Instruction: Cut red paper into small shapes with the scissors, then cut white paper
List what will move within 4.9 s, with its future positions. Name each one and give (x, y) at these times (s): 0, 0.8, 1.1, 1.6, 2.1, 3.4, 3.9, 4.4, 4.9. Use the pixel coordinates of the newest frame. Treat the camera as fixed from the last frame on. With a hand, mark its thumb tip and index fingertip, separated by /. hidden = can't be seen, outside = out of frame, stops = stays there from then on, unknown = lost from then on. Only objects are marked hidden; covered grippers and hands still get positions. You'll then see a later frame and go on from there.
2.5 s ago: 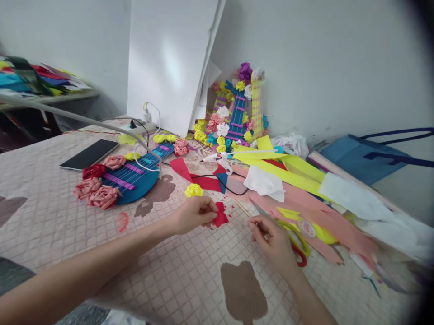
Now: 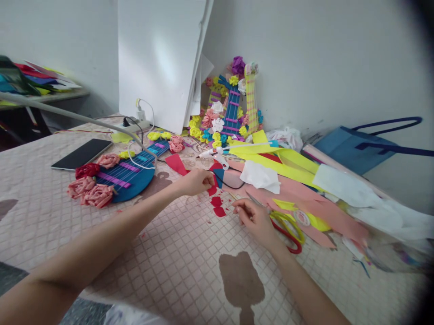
white paper sheet: (260, 177) (260, 177) (255, 174) (262, 176) (237, 202) (249, 198) (246, 211) (241, 249) (230, 208)
small red paper cutout: (212, 190) (208, 184) (220, 213) hidden hidden hidden hidden (223, 198) hidden
thin wooden stick: (239, 204) (239, 203) (251, 208) (251, 208) (251, 208) (251, 208) (251, 208) (251, 208) hidden
left hand: (207, 186)/(212, 188) (212, 185)/(214, 189) (224, 218)/(225, 220) (216, 194)/(223, 192) (236, 187)/(243, 201) (233, 195)/(229, 189) (227, 181)/(233, 190) (236, 225)/(239, 227) (230, 187)/(227, 187)
right hand: (239, 209)/(233, 207) (243, 204)/(239, 202) (261, 183)/(262, 179) (279, 175)/(277, 175) (249, 222)/(239, 221) (272, 196)/(272, 197) (260, 219)/(255, 202) (257, 235)/(240, 213) (245, 208)/(241, 202)

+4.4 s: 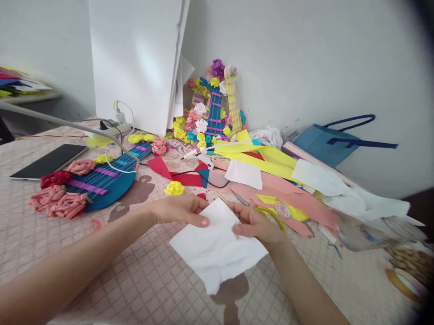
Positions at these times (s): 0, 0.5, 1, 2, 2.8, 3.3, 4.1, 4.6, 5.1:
white paper sheet: (218, 246) (210, 207) (217, 194) (221, 206) (223, 225) (221, 229) stops
left hand: (212, 222)/(218, 224) (209, 186)/(208, 186) (208, 187)/(207, 183) (201, 180)/(203, 188) (215, 196)/(216, 195) (223, 217)/(218, 214) (220, 208)/(209, 214) stops
right hand: (235, 230)/(220, 211) (225, 205)/(222, 200) (237, 200)/(236, 195) (252, 205)/(248, 204) (224, 213)/(223, 216) (224, 208)/(222, 208) (228, 202)/(227, 206) (230, 199)/(229, 208) (233, 199)/(232, 211)

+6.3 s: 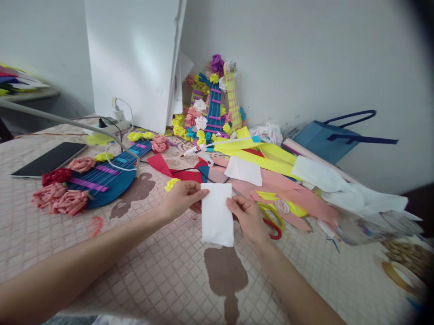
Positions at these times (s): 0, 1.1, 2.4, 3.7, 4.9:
white paper sheet: (217, 214) (214, 200) (223, 197) (212, 215) (210, 214)
left hand: (213, 192)/(204, 198) (214, 199)/(210, 201) (223, 218)/(215, 220) (218, 204)/(216, 212) (211, 189)/(209, 194)
right hand: (227, 199)/(226, 208) (222, 204)/(221, 212) (231, 195)/(232, 202) (230, 195)/(230, 203) (215, 210)/(217, 216)

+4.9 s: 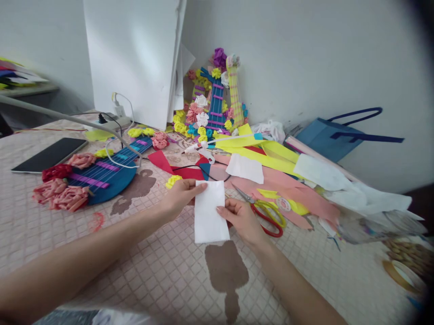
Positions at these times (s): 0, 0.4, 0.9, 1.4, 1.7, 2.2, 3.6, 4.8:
white paper sheet: (211, 211) (213, 206) (211, 209) (206, 189) (214, 186) (220, 200) (194, 160) (198, 158)
red and yellow scissors: (259, 209) (259, 209) (257, 208) (263, 207) (261, 187) (247, 187) (221, 216) (227, 212)
left hand: (212, 186)/(211, 191) (215, 193)/(215, 193) (216, 199)/(217, 199) (209, 183)/(210, 182) (218, 181)/(218, 180) (226, 196)/(225, 197) (189, 158)/(193, 153) (195, 160)/(201, 154)
right hand: (217, 207)/(218, 213) (220, 204)/(220, 208) (257, 209)/(264, 205) (263, 213)/(266, 208) (254, 198)/(255, 193) (232, 193)/(241, 193) (238, 210)/(203, 231) (246, 205)/(212, 226)

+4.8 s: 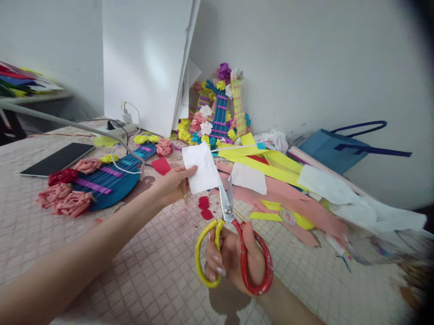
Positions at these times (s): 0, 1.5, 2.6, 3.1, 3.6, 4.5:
white paper sheet: (201, 168) (204, 173) (208, 176) (206, 175) (211, 180) (214, 186)
left hand: (198, 170)/(204, 163) (200, 173)/(207, 168) (204, 177)/(210, 174) (202, 175)/(208, 171) (209, 180)/(212, 178) (213, 185)/(215, 183)
right hand: (249, 218)/(214, 240) (247, 224)/(218, 247) (248, 224)/(221, 248) (246, 227)/(223, 250) (249, 222)/(222, 246) (252, 219)/(225, 243)

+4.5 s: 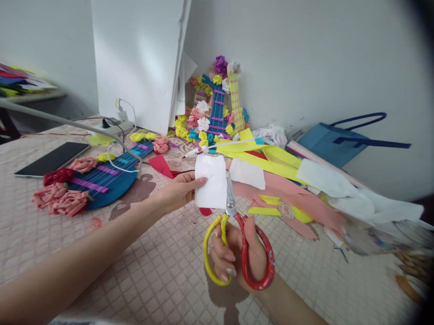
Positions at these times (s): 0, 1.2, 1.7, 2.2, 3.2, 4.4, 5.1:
white paper sheet: (211, 181) (214, 185) (215, 187) (215, 186) (217, 190) (215, 230) (210, 235)
red and yellow scissors: (232, 218) (235, 216) (236, 215) (237, 213) (240, 211) (260, 198) (249, 205)
left hand: (209, 181)/(212, 179) (213, 186)/(215, 184) (215, 189)/(216, 187) (215, 189)/(217, 186) (216, 192)/(218, 190) (217, 228)/(219, 233) (211, 235)/(214, 236)
right hand: (248, 214)/(222, 238) (251, 212)/(226, 232) (253, 209)/(225, 232) (253, 210)/(229, 231) (258, 208)/(231, 226) (241, 207)/(244, 206) (231, 219)/(242, 211)

